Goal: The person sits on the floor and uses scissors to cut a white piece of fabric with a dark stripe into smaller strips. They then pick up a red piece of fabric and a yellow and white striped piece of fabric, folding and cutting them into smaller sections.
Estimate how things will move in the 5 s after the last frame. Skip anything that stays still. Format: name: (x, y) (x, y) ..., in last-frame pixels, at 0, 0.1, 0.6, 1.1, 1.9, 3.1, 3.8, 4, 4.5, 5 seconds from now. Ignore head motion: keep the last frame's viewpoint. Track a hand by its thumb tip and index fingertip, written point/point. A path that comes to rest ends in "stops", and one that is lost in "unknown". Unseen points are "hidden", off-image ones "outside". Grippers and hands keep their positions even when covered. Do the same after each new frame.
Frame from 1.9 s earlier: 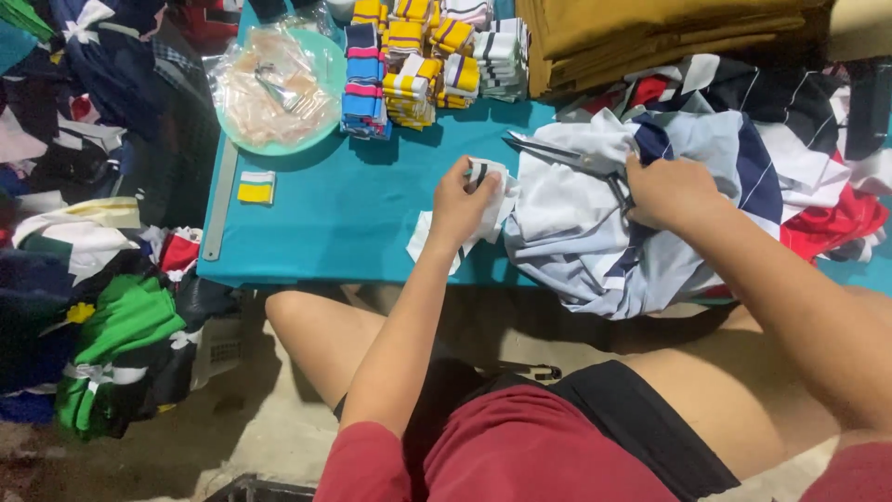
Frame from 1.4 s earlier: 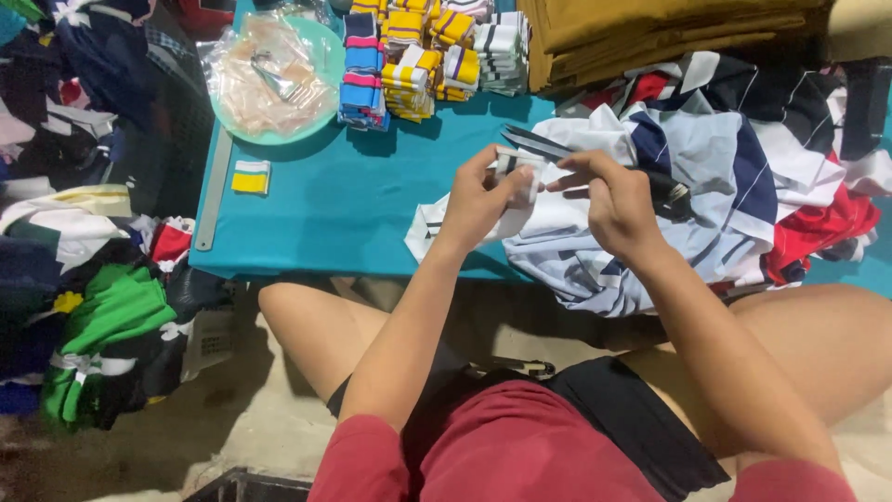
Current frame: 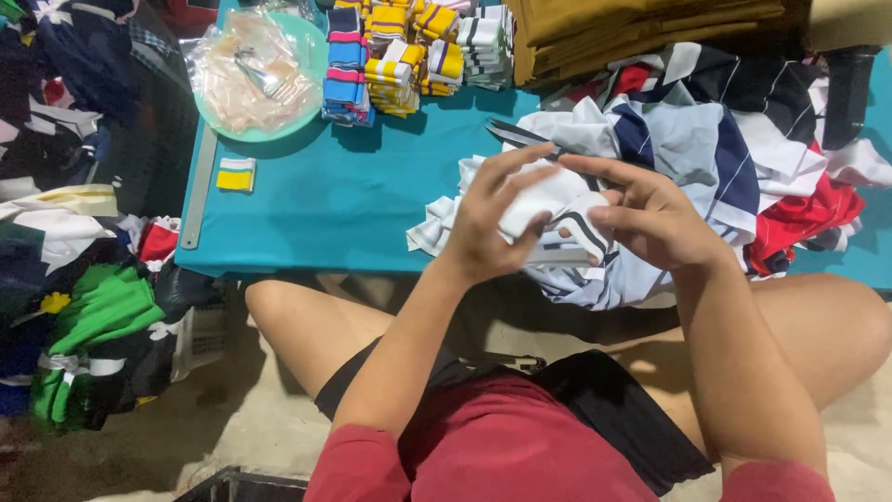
white fabric strip with dark stripe: (560, 220) (569, 216) (576, 234) (565, 205) (575, 218) (458, 175) (449, 198) (442, 208) (476, 215) (498, 217)
left hand: (556, 211)/(562, 168) (571, 219)/(590, 195) (577, 228)/(598, 220) (513, 174)/(547, 139) (580, 188)/(611, 186) (361, 101)/(352, 73) (364, 174)/(371, 184) (336, 215)/(345, 175) (430, 203)/(431, 190) (524, 213)/(527, 206)
right hand: (599, 211)/(574, 161) (601, 213)/(579, 160) (587, 231)/(565, 176) (598, 237)/(575, 217) (582, 227)/(573, 171) (560, 247)/(565, 262) (536, 210)/(531, 209) (529, 213)/(525, 212) (546, 230)/(544, 204) (613, 231)/(611, 217)

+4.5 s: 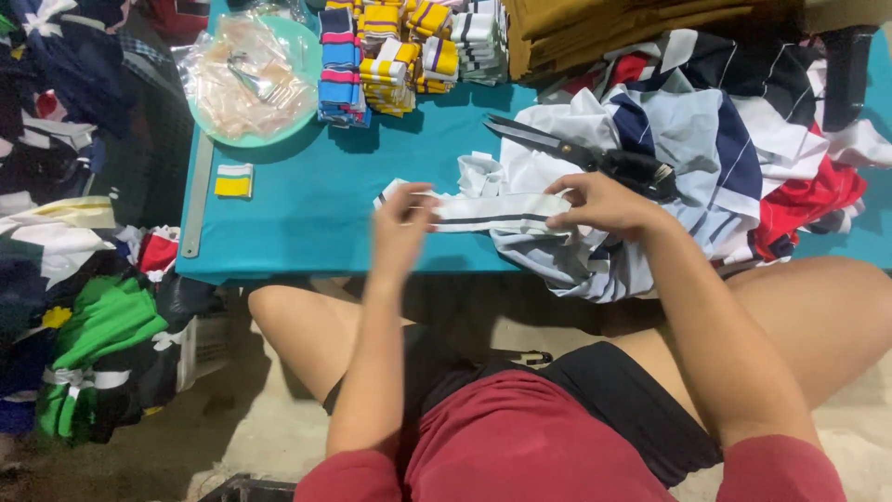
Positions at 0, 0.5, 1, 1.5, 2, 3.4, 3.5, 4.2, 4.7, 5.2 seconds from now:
white fabric strip with dark stripe: (477, 212) (499, 213) (499, 215) (492, 213) (500, 210) (551, 193) (550, 189) (510, 187) (502, 194) (497, 195)
left hand: (431, 202)/(430, 188) (525, 208)/(527, 201) (580, 217)/(566, 205) (554, 190)/(541, 189) (603, 202)/(606, 184) (446, 183)/(448, 183) (437, 181)/(436, 188) (380, 184)/(371, 193) (384, 204)/(374, 180) (379, 199)/(368, 178)
right hand: (547, 224)/(545, 198) (615, 223)/(613, 209) (610, 205)/(604, 206) (616, 190)/(610, 193) (601, 179)/(595, 187) (660, 180)/(660, 203) (661, 175)/(659, 197) (650, 173)/(653, 191) (632, 180)/(624, 181) (626, 179)/(610, 189)

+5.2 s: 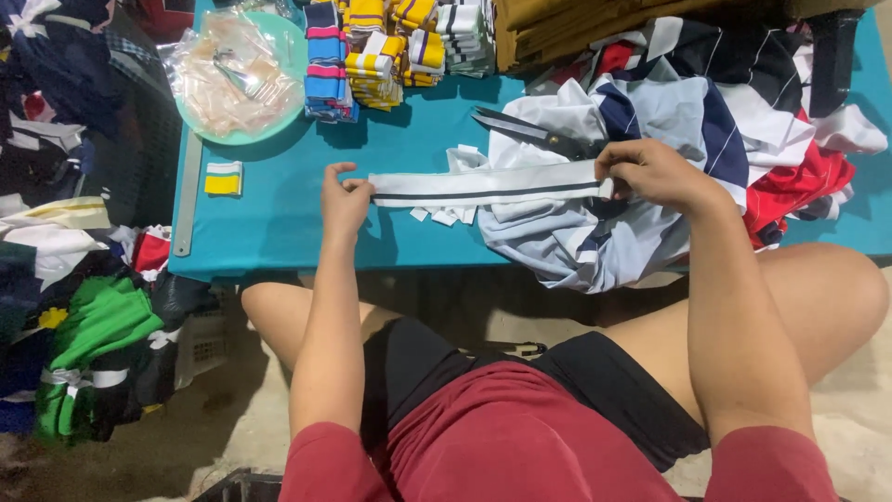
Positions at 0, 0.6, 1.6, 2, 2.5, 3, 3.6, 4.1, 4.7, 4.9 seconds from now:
white fabric strip with dark stripe: (485, 185) (441, 175) (501, 188) (550, 188) (549, 212) (478, 198) (489, 196) (506, 196) (494, 193) (495, 196)
left hand: (368, 192)/(356, 171) (308, 157)/(291, 134) (557, 193)/(536, 146) (522, 184)/(538, 141) (525, 230)/(534, 217) (435, 191)/(425, 184) (464, 190)/(453, 171) (519, 205)/(498, 178) (474, 184)/(463, 185) (478, 195)/(478, 187)
right hand: (612, 166)/(596, 177) (564, 193)/(563, 164) (565, 182)/(567, 189) (583, 180)/(576, 185) (582, 182)/(574, 188) (530, 194)/(532, 188) (517, 191)/(521, 187) (521, 186)/(524, 190) (514, 185)/(513, 190) (511, 191)/(512, 199)

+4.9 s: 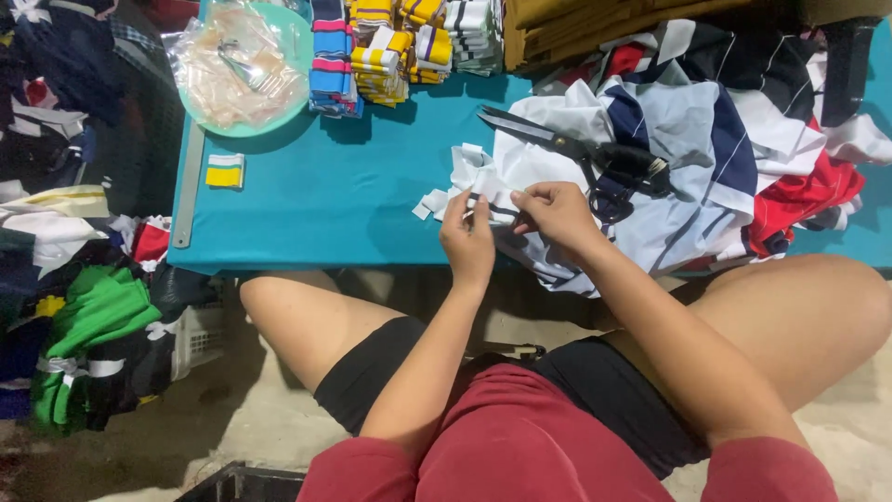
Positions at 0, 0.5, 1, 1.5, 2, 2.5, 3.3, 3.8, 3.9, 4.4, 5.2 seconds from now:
white fabric strip with dark stripe: (496, 199) (509, 196) (497, 194) (503, 194) (501, 100) (464, 2) (472, 5) (478, 10) stops
left hand: (479, 198)/(479, 190) (512, 207)/(499, 187) (489, 194)/(487, 192) (498, 199)/(492, 195) (452, 159)/(450, 163) (457, 165)/(453, 171) stops
right hand: (513, 195)/(513, 203) (519, 188)/(516, 196) (503, 200)/(504, 201) (506, 189)/(507, 181) (502, 93)/(505, 87) outside (460, 19)/(459, 5) (453, 61)/(448, 7) (477, 56)/(450, 7) (473, 56)/(447, 13) (458, 64)/(450, 5)

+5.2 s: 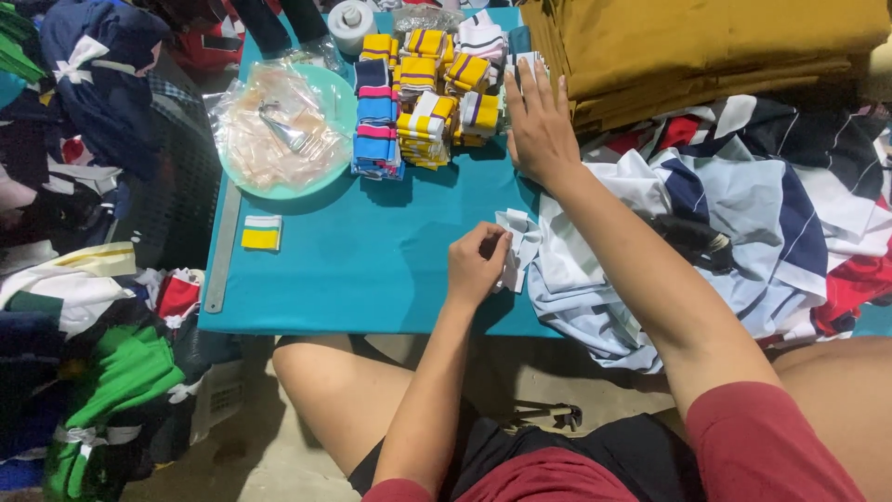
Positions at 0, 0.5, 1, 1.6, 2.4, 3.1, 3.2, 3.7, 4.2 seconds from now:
bunch of white fabric scraps: (517, 245) (517, 245) (517, 245) (511, 246) (585, 244) (567, 284) (563, 281) (527, 355) hidden
left hand: (510, 236)/(505, 239) (507, 235)/(504, 239) (496, 231)/(498, 237) (491, 221)/(494, 229) (556, 262)/(557, 265) (545, 282)/(551, 271) (550, 296)/(538, 257) (463, 264)/(467, 268) (474, 268)/(475, 275)
right hand: (508, 129)/(505, 74) (511, 144)/(503, 93) (486, 179)/(461, 146) (513, 270)/(501, 220) (603, 232)/(606, 207) (543, 287)/(529, 255) (545, 285)/(539, 254) (517, 362)/(512, 340) (547, 244)/(531, 216)

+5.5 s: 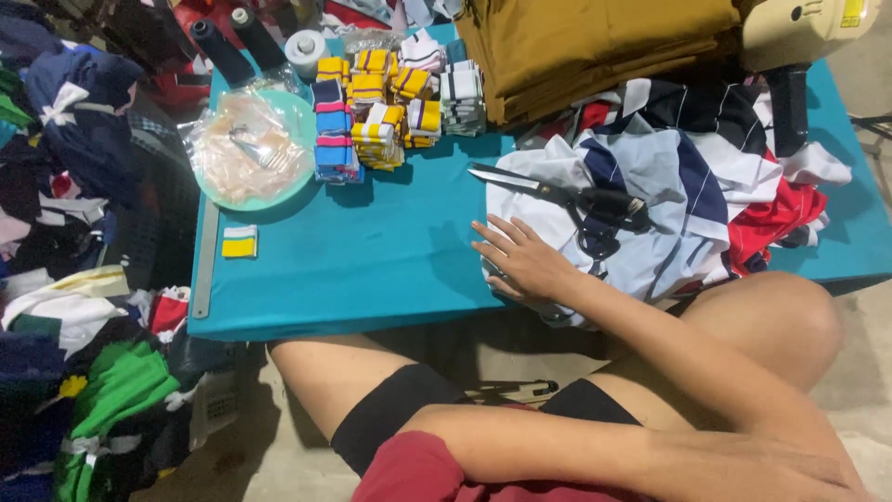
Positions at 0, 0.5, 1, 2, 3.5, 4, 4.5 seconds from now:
large black scissors: (557, 194) (557, 194) (557, 194) (554, 197) (658, 154) (622, 167) (608, 197)
light blue and navy shirt: (606, 229) (606, 229) (606, 229) (606, 229) (599, 242) (548, 243) (565, 249)
right hand: (487, 279)/(473, 243) (494, 271)/(484, 248) (495, 270)/(485, 247) (558, 216)/(561, 192) (674, 173)/(665, 149) (635, 182)/(630, 157) (612, 209)/(624, 171)

